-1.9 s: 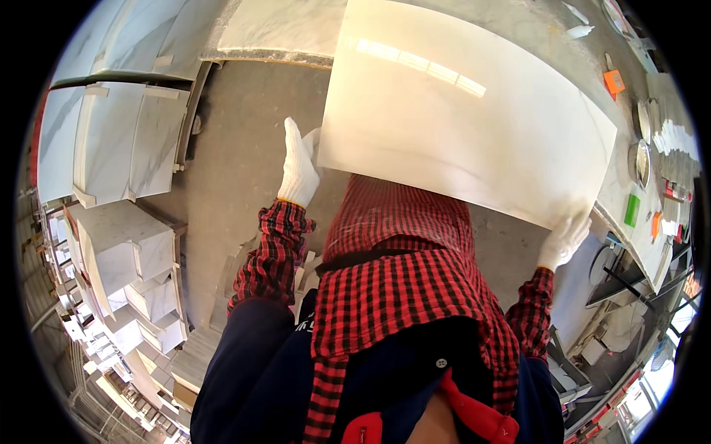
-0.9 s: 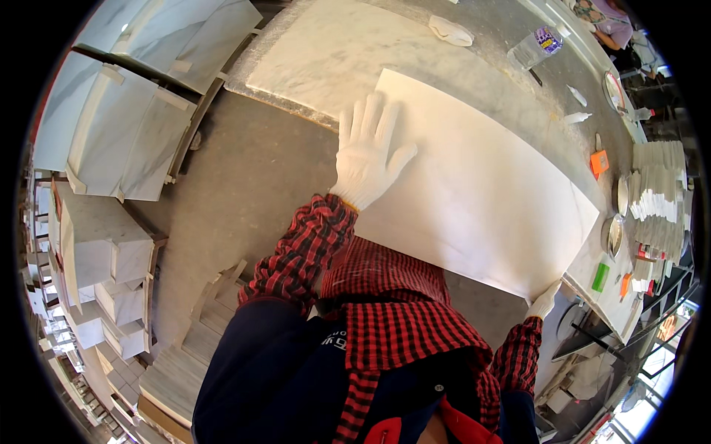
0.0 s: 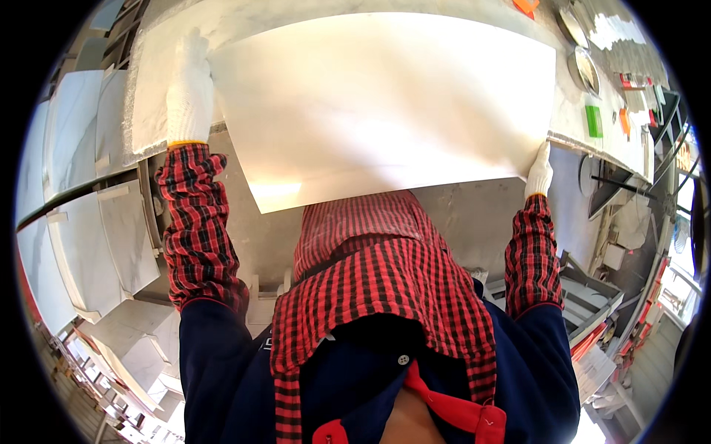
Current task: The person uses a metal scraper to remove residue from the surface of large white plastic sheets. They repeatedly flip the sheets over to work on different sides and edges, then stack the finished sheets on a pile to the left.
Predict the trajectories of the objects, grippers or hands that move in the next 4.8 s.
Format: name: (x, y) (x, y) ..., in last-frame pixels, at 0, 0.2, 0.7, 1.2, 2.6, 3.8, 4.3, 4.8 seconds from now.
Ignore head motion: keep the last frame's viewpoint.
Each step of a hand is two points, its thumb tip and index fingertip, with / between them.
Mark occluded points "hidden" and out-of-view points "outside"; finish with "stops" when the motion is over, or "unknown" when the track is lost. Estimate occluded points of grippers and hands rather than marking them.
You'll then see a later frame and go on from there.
large white marble-like slab: (389, 105) (388, 106) (384, 109) (393, 101) (470, 138) (397, 154) (407, 159) (379, 162)
left hand: (184, 40)/(199, 30) (171, 33)/(185, 22) (183, 165)/(194, 153) (229, 156)/(239, 156) unknown
right hand: (547, 142)/(533, 148) (545, 139)/(530, 146) (543, 140)/(528, 148) (540, 130)/(523, 137) (588, 202)/(584, 185) (478, 145)/(456, 137) (468, 158)/(453, 153) (461, 160)/(454, 157)

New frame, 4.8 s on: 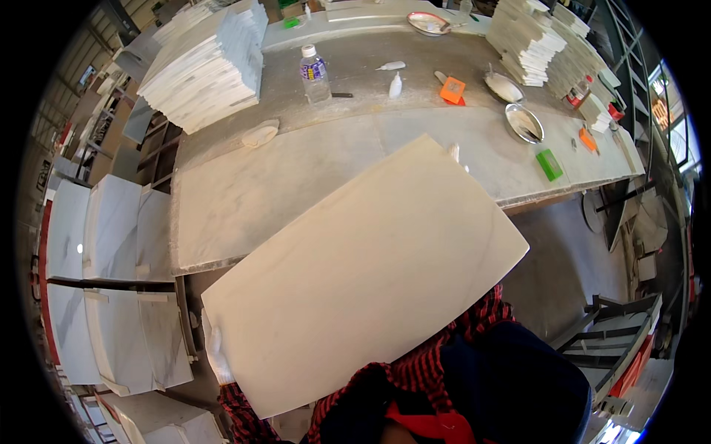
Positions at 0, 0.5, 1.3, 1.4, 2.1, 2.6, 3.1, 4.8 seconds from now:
large white marble-like slab: (367, 272) (343, 277) (353, 271) (351, 270) (346, 279) (350, 267) (355, 259) (386, 235)
left hand: (219, 329)/(217, 307) (228, 329)/(217, 315) (236, 330)/(226, 320) (234, 330)/(226, 317) (234, 330)/(221, 318) (232, 315)/(216, 313) (336, 207)/(317, 202) (367, 285)/(376, 279)
right hand: (434, 256)/(432, 255) (428, 247)/(435, 239) (420, 237)/(428, 223) (417, 241)/(425, 226) (448, 257)/(423, 245) (435, 260)/(414, 252) (428, 260)/(413, 251) (357, 171)/(372, 159)

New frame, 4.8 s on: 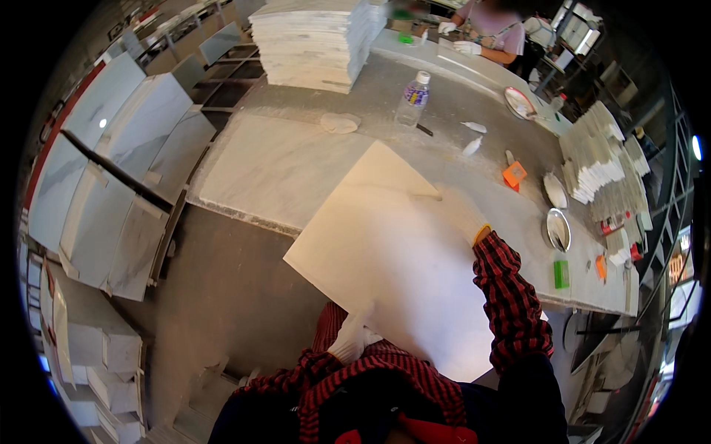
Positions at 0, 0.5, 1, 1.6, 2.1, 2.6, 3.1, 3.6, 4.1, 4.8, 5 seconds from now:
large white marble-like slab: (405, 266) (405, 257) (405, 254) (402, 254) (399, 237) (396, 229) (423, 264) (416, 265) (415, 269) (402, 235) (396, 232)
flat metal scraper: (559, 240) (559, 240) (559, 240) (559, 240) (559, 240) (559, 240) (559, 243) (557, 247) (551, 248) (513, 192) (447, 166)
left hand: (367, 301)/(372, 300) (369, 293)/(378, 296) (365, 291)/(377, 298) (262, 268)/(258, 259) (343, 180)/(322, 164) (335, 178)/(330, 169) (325, 179)/(314, 162) (317, 178)/(305, 160) (313, 179)/(300, 161) (339, 175)/(337, 166) (339, 179)/(336, 158)
right hand: (414, 200)/(427, 197) (378, 193)/(390, 191) (377, 196)/(388, 194) (376, 203)/(389, 202) (383, 203)/(398, 199) (407, 203)/(409, 190) (562, 253)/(566, 256) (560, 250)/(560, 252) (558, 249)/(553, 247) (521, 196)/(516, 195) (458, 164)/(449, 165)

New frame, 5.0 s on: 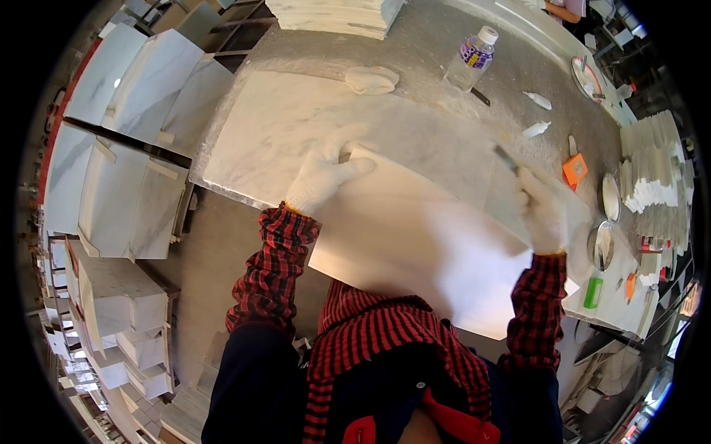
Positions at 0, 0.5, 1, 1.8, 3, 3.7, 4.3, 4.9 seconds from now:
large white marble-like slab: (433, 242) (418, 231) (412, 228) (410, 227) (413, 227) (452, 261) (450, 263) (428, 236)
flat metal scraper: (509, 161) (404, 150) (400, 157) (404, 160) (411, 148) (600, 261) (596, 260) (563, 192)
left hand: (370, 167)/(367, 134) (374, 170)/(362, 135) (373, 174)/(362, 135) (373, 175)/(362, 138) (372, 179)/(364, 140) (342, 170)/(335, 142) (336, 170)/(325, 139) (369, 169)/(360, 138)
right hand: (525, 170)/(513, 165) (425, 148)/(415, 148) (420, 156)/(411, 152) (424, 161)/(414, 156) (437, 158)/(430, 147) (605, 270)/(603, 267) (593, 268)/(590, 266) (569, 194)/(560, 198)

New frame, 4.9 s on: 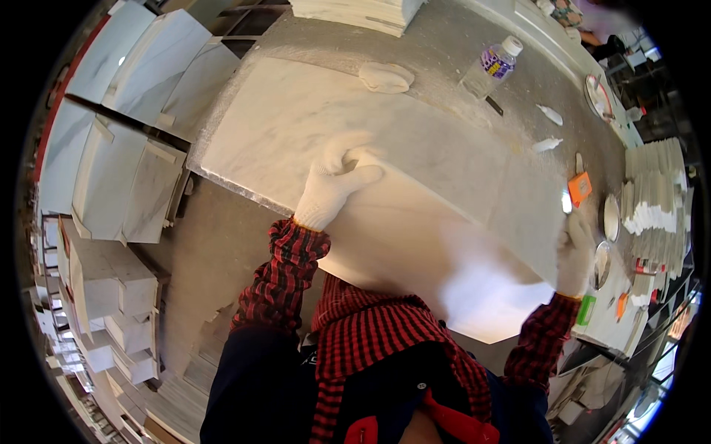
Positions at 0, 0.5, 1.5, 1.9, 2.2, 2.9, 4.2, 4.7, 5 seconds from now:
large white marble-like slab: (433, 246) (424, 241) (419, 237) (419, 237) (419, 237) (418, 237) (428, 246) (448, 258) (451, 258)
flat metal scraper: (569, 209) (407, 161) (393, 161) (392, 160) (392, 159) (399, 164) (540, 181) (603, 288) (598, 278)
right hand: (575, 212)/(566, 216) (444, 168)/(433, 169) (431, 174)/(424, 165) (430, 173)/(426, 163) (430, 173)/(424, 163) (435, 179)/(430, 169) (554, 205)/(546, 197) (606, 303)/(607, 299) (600, 286)/(600, 285)

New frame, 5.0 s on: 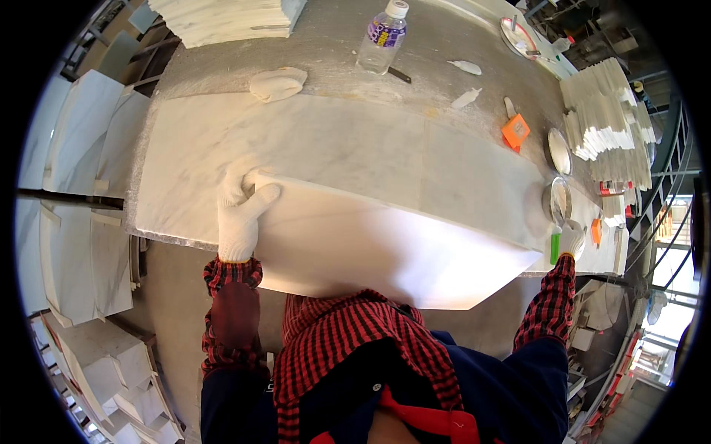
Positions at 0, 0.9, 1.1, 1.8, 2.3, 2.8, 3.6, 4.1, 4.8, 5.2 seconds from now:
large white marble-like slab: (387, 246) (369, 239) (360, 237) (351, 244) stops
small white squeeze bottle: (465, 99) (466, 95) (464, 98) (287, 190) (268, 196) (259, 196) (254, 198) (248, 202) (243, 200) (241, 200)
left hand: (275, 188)/(261, 160) (277, 195)/(259, 160) (283, 190)/(264, 158) (287, 185)/(272, 149) (287, 186)/(272, 148) (289, 185)/(271, 146) (285, 188)/(267, 144) stops
right hand: (567, 222)/(567, 221) (464, 106)/(465, 94) (464, 109)/(462, 102) (350, 165)/(346, 158) (334, 166)/(334, 166) (330, 164)/(331, 165) (330, 165)/(328, 164) (324, 165)/(327, 164) (322, 163)/(324, 162) (321, 160)/(323, 159)

